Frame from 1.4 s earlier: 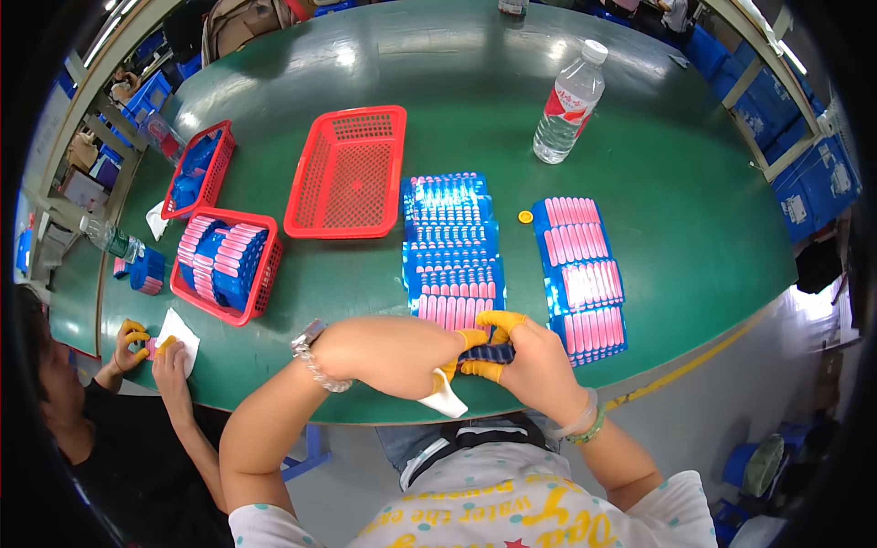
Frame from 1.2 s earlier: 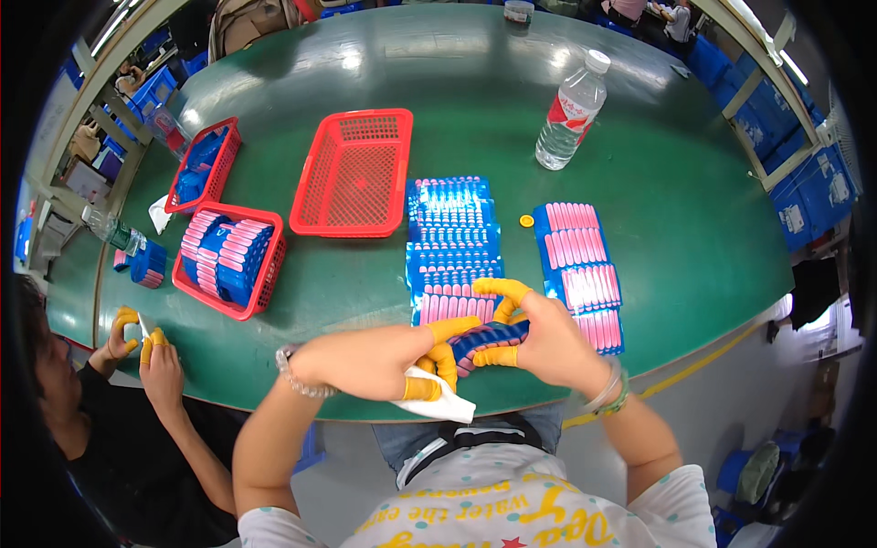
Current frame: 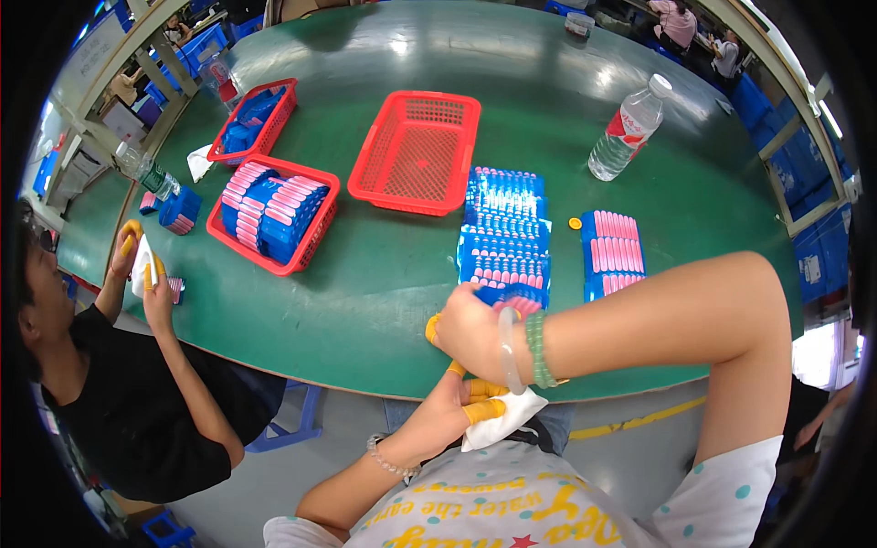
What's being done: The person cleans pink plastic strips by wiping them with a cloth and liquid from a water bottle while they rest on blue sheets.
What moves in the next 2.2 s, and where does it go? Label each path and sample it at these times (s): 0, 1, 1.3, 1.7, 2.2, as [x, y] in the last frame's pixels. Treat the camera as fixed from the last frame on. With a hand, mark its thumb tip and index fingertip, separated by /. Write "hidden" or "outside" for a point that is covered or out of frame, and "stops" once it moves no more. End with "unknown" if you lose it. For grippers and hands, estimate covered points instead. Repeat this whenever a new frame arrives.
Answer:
white cloth: [502, 418] [480, 423] [466, 404] [465, 409] [515, 356]
stack of blue sheets with pink strips: [504, 304] [494, 312] [492, 268] [490, 289] [501, 285]
left hand: [506, 406]/[501, 354] [474, 415]/[465, 355] [454, 401]/[447, 336] [460, 401]/[448, 335] [499, 360]/[514, 303]
right hand: [492, 359]/[477, 329] [511, 360]/[493, 313] [518, 304]/[495, 271] [503, 367]/[491, 291] [657, 317]/[670, 290]

